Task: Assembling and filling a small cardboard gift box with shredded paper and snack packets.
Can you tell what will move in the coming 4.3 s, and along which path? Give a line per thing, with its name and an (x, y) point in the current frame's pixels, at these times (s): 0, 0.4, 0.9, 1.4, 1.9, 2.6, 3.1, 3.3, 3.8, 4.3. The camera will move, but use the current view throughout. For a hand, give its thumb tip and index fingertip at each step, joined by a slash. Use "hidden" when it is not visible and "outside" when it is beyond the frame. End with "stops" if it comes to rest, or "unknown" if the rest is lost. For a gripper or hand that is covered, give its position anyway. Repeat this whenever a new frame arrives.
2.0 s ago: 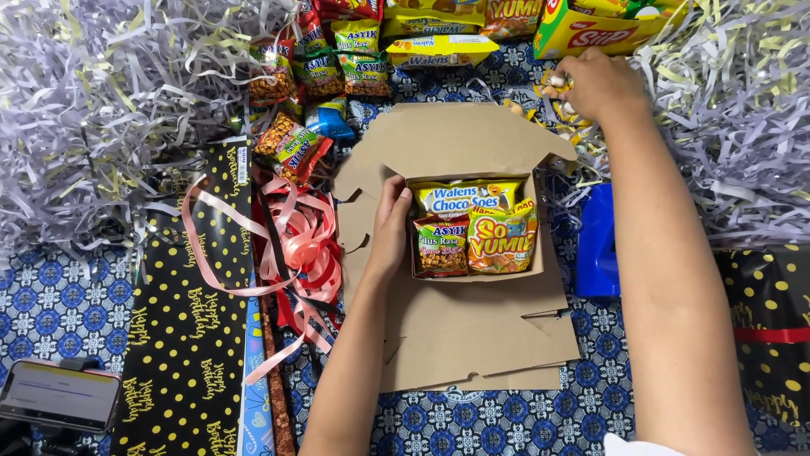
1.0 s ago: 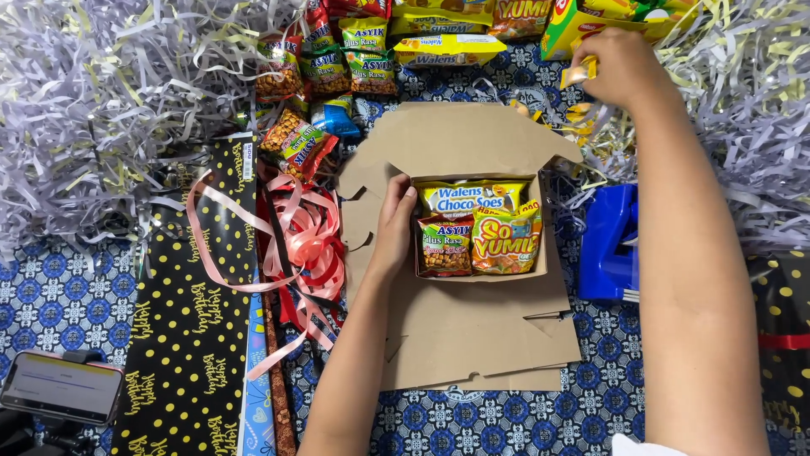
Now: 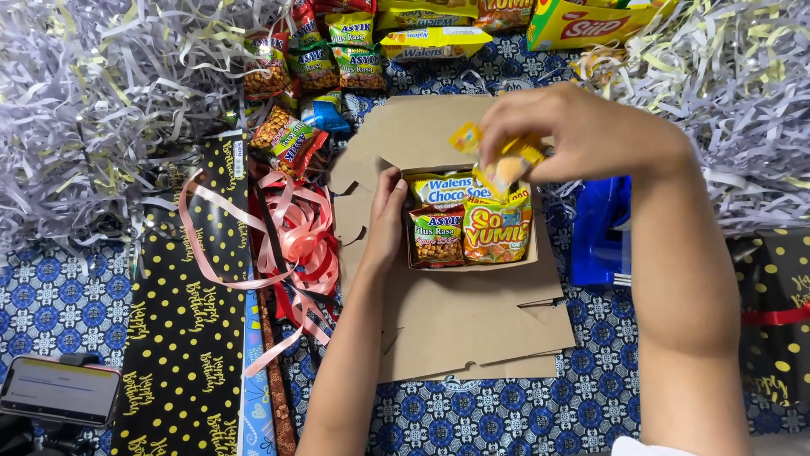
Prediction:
handful of small yellow wrapped candies: (502, 156) (499, 189) (494, 190) (489, 184) (489, 184) (489, 184) (489, 184) (489, 184) hidden hidden
left hand: (403, 183)/(406, 177) (402, 188)/(409, 174) (404, 189)/(409, 176) (403, 184)/(403, 168) (402, 189)/(404, 166) (401, 184)/(393, 164) (405, 185)/(405, 170) (405, 186)/(402, 166) (403, 186)/(407, 172) (331, 176)/(344, 149)
right hand: (512, 175)/(485, 168) (498, 214)/(479, 193) (509, 208)/(479, 193) (602, 131)/(553, 119) (531, 157)/(524, 159) (671, 95)/(650, 63) (621, 165)/(577, 161) (634, 136)/(634, 64) (528, 209)/(533, 198) (553, 259)/(485, 237)

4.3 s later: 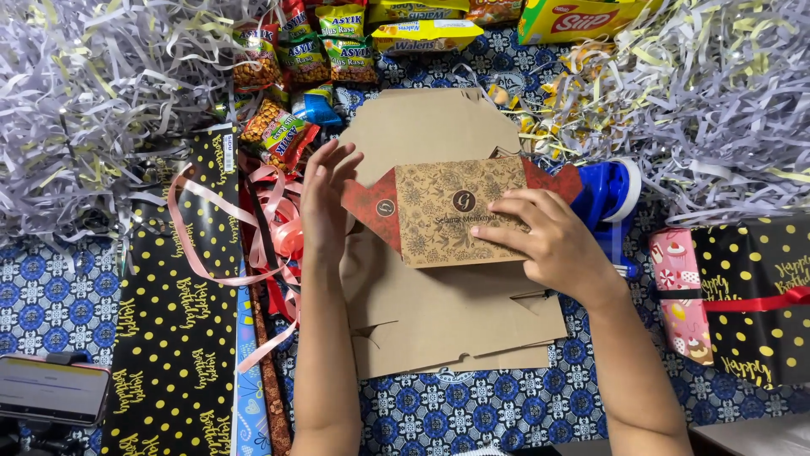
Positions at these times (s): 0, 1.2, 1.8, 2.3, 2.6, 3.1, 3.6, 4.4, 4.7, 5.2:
small cardboard gift box with floral lid: (463, 213) (466, 211) (448, 182) (439, 175) (439, 177) (440, 172) (435, 165) stops
left hand: (323, 168)/(335, 142) (461, 276)/(478, 191) (412, 237)/(464, 190) (457, 261)/(456, 189) (465, 259)/(449, 192) (476, 269)/(472, 253) (468, 236)/(466, 230) (473, 232)/(467, 232) (472, 232)/(458, 235) (470, 231)/(469, 230)
right hand: (545, 250)/(477, 229) (534, 231)/(487, 194) (527, 254)/(497, 226) (509, 251)/(490, 220) (506, 244)/(491, 216) (511, 231)/(500, 204) (515, 218)/(500, 194) (502, 198)/(499, 194) (503, 195)/(497, 198) (512, 191)/(508, 194)

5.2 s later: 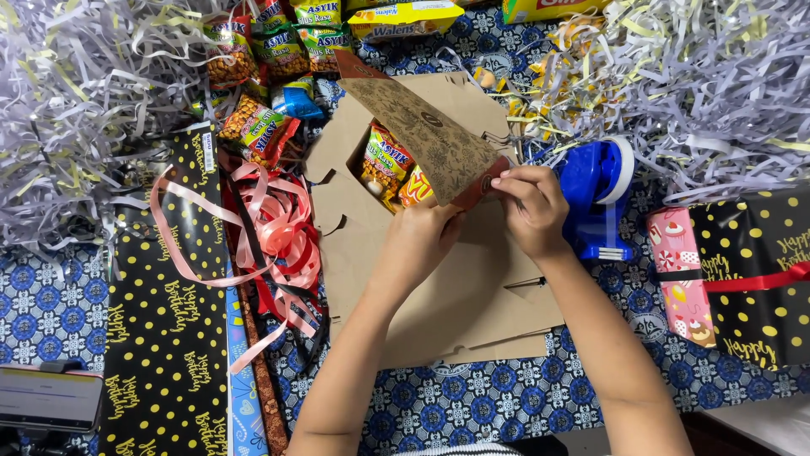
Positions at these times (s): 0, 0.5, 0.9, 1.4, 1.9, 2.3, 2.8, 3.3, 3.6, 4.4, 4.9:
small cardboard gift box with floral lid: (419, 149) (415, 146) (410, 143) (411, 151) (410, 151) (409, 148) (403, 150) (405, 149) (404, 148) (399, 141) (398, 140)
left hand: (456, 220)/(455, 219) (447, 216)/(447, 217) (443, 216)/(438, 222) (447, 221)/(437, 224) (450, 222)/(433, 231) (446, 220)/(436, 230) (444, 212)/(441, 220) (434, 219)/(440, 210) (434, 213)/(438, 217) (436, 206)/(425, 212) (435, 205)/(426, 207)
right hand: (496, 176)/(492, 180) (492, 180)/(489, 192) (490, 184)/(487, 204) (489, 191)/(485, 212) (485, 195)/(486, 218) (485, 190)/(466, 201) (463, 197)/(441, 208) (464, 189)/(442, 194) (466, 187)/(444, 191) (479, 166)/(429, 170) (481, 164)/(426, 168)

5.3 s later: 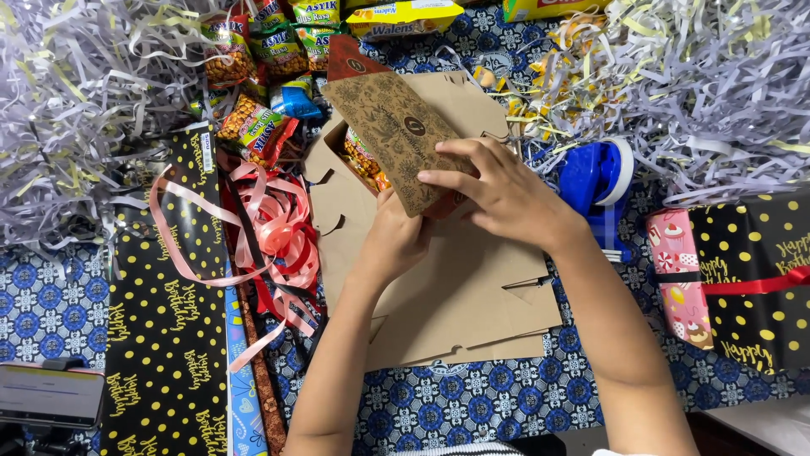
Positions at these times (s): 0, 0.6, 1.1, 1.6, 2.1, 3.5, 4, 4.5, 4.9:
left hand: (431, 213)/(435, 202) (445, 215)/(428, 203) (434, 213)/(422, 222) (433, 214)/(418, 224) (436, 209)/(421, 221) (430, 205)/(355, 179) (403, 197)/(342, 149) (367, 171)/(400, 159) (364, 170)/(390, 161)
right hand: (468, 208)/(420, 177) (449, 189)/(427, 168) (464, 182)/(428, 179) (452, 166)/(424, 176) (461, 168)/(421, 177) (441, 190)/(420, 161) (437, 183)/(440, 120) (414, 192)/(417, 120) (421, 198)/(455, 190)

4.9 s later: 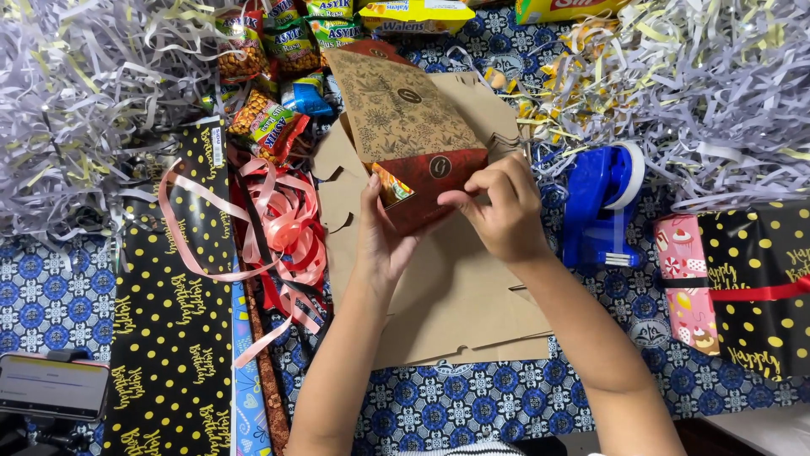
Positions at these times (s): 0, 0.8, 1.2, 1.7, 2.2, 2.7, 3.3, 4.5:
small cardboard gift box with floral lid: (413, 134) (417, 135) (422, 137) (422, 138) (424, 151) (451, 152) (439, 170) (437, 158)
left hand: (378, 168)/(402, 160) (395, 174)/(416, 169) (398, 180)/(418, 165) (388, 180)/(416, 156) (402, 171)/(407, 176) (450, 203)/(434, 208) (420, 229)/(383, 153) (413, 224)/(376, 227)
right hand: (436, 198)/(469, 190) (484, 191)/(500, 192) (466, 197)/(452, 163) (479, 187)/(430, 193) (453, 224)/(429, 210) (472, 234)/(466, 193) (487, 228)/(469, 194) (498, 206)/(511, 152)

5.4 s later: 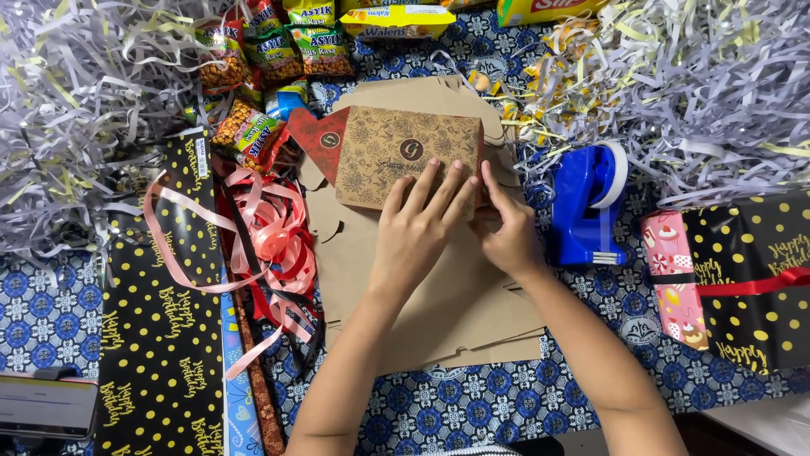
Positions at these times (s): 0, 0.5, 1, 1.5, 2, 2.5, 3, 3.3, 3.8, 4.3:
small cardboard gift box with floral lid: (408, 162) (400, 156) (393, 154) (391, 153) (414, 160) (411, 156) (416, 162) (417, 162) (422, 161) (421, 147)
left hand: (455, 201)/(474, 178) (447, 198)/(466, 183) (467, 216)/(437, 215) (464, 207)/(438, 213) (435, 237)/(430, 215) (404, 230)/(399, 219) (414, 236)/(406, 221) (405, 240)/(405, 217) (359, 204)/(353, 192) (369, 167)/(448, 173)
right hand: (474, 218)/(484, 164) (461, 215)/(473, 173) (486, 199)/(463, 172) (485, 196)/(457, 166) (451, 219)/(438, 176) (439, 210)/(419, 183) (455, 224)/(424, 186) (442, 223)/(415, 170) (445, 223)/(434, 165) (437, 197)/(436, 126)

